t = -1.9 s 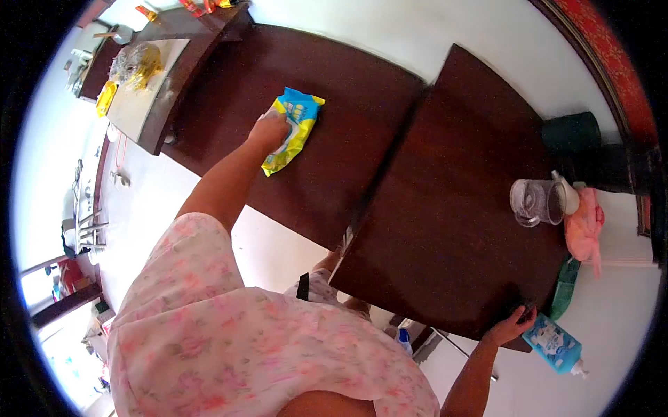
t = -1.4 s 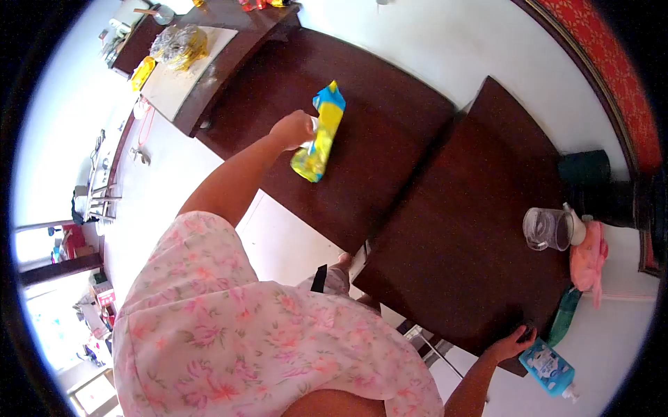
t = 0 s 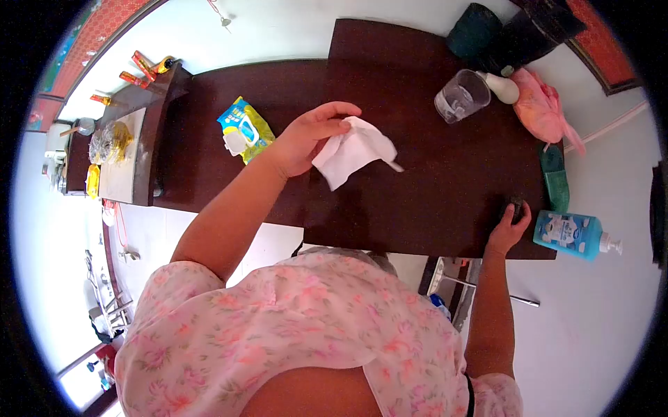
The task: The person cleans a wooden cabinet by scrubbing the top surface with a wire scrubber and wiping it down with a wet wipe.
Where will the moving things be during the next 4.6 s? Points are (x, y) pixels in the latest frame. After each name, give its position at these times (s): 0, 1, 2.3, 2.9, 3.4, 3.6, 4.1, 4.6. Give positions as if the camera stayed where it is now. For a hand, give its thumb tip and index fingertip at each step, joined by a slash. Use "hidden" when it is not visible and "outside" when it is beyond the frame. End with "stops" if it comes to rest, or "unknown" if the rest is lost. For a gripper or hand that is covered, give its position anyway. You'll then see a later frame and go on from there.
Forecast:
white wet wipe: (353, 151) (340, 147) (381, 221) (354, 41) (407, 44) (432, 54) (409, 165) (488, 177)
steel wire scrubber: (516, 210) (512, 212) (505, 210) (506, 208) (505, 208) (503, 208) (508, 214) (532, 292)
left hand: (345, 125)/(355, 114) (353, 144)/(356, 136) (379, 235)/(399, 204) (358, 44)/(342, 27) (414, 45)/(403, 26) (436, 57)/(436, 39) (406, 173)/(420, 144) (487, 190)/(496, 164)
right hand: (512, 203)/(525, 202) (511, 211)/(519, 201) (504, 212)/(511, 201) (505, 211)/(511, 203) (505, 208)/(510, 201) (503, 208)/(510, 200) (507, 217)/(514, 206) (531, 298)/(537, 286)

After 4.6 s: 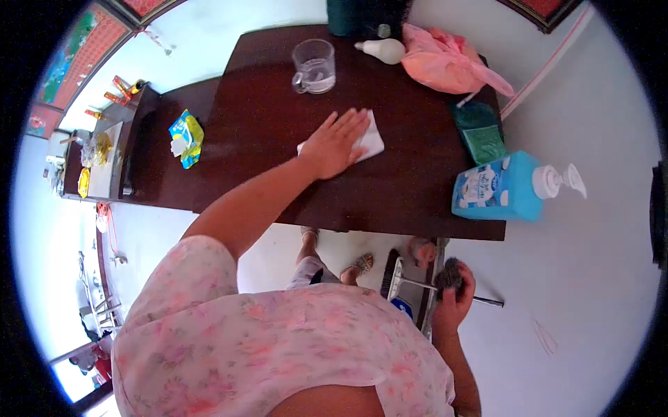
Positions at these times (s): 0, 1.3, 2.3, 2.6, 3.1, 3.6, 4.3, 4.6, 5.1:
white wet wipe: (360, 139) (341, 205) (445, 241) (489, 222) (435, 229) (428, 145) (320, 140) (258, 148) (253, 145)
steel wire scrubber: (450, 277) (479, 316) (477, 337) (480, 348) (488, 327) (446, 280) (387, 177) stops
left hand: (362, 153)/(369, 122) (336, 218)/(345, 185) (451, 254)/(477, 249) (494, 228)/(508, 211) (434, 253)/(453, 228) (429, 145)/(434, 118) (320, 148)/(321, 117) (256, 159)/(251, 128) (252, 156)/(248, 127)
right hand: (447, 285)/(459, 270) (483, 319)/(487, 310) (482, 342)/(488, 333) (484, 354)/(489, 344) (494, 335)/(498, 323) (442, 288)/(453, 273) (380, 184)/(393, 162) (427, 110)/(447, 94) (483, 118)/(493, 116)

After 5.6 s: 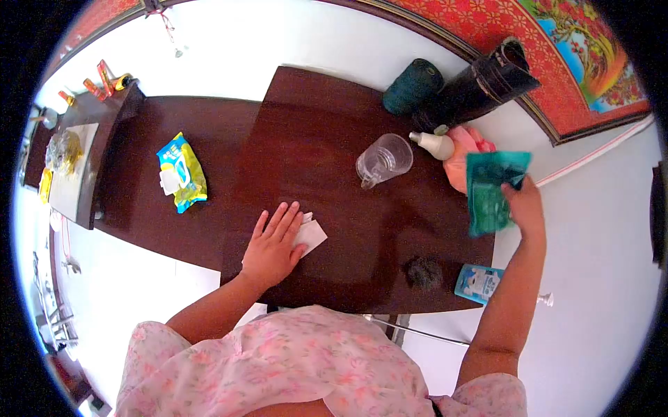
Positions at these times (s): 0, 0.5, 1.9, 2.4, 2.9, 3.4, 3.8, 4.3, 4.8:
white wet wipe: (306, 236) (303, 236) (304, 237) (356, 234) (362, 215) (338, 222) (416, 194) (452, 216) (482, 205)
green plastic pouch: (494, 191) (396, 69) (396, 88) stops
left hand: (302, 246)/(298, 213) (301, 246)/(297, 213) (302, 245)/(300, 215) (362, 255)/(372, 223) (365, 234)/(374, 202) (345, 239)/(348, 203) (424, 208)/(428, 181) (454, 229)/(461, 205) (482, 217)/(490, 199)
right hand: (506, 188)/(510, 180) (409, 60)/(409, 65) (454, 144)/(452, 140) (415, 201)/(417, 191) (443, 221)/(449, 212) (432, 281)/(432, 274) (442, 316)/(442, 314) (450, 336)/(452, 334) (461, 342)/(463, 340)

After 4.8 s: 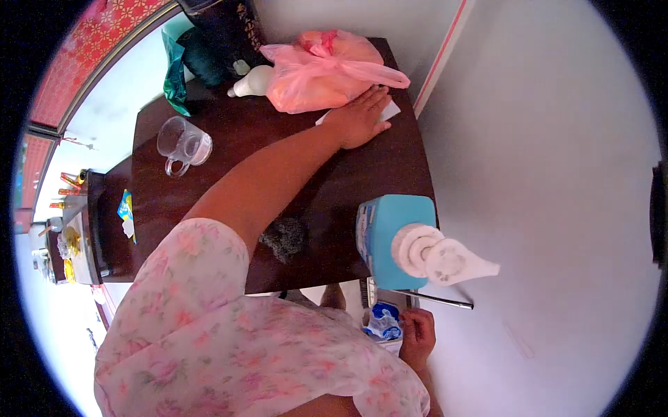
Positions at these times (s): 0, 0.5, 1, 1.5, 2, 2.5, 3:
white wet wipe: (376, 111) (393, 140) (281, 173) (378, 126) (397, 230) (337, 123) (351, 260)
blue pump bottle: (397, 239) (397, 239) (381, 234) (406, 260) (501, 339) (496, 333) (491, 307)
left hand: (385, 127)/(387, 97) (399, 153)/(411, 126) (287, 187)/(292, 156) (388, 141)/(397, 112) (423, 271)/(444, 247) (355, 137)/(348, 109) (365, 291)/(379, 257)
right hand: (405, 321)/(404, 319) (420, 316)/(419, 315) (390, 268)/(429, 189) (423, 280)/(457, 248) (544, 392)/(567, 362) (553, 384)/(576, 350) (561, 337)/(581, 306)

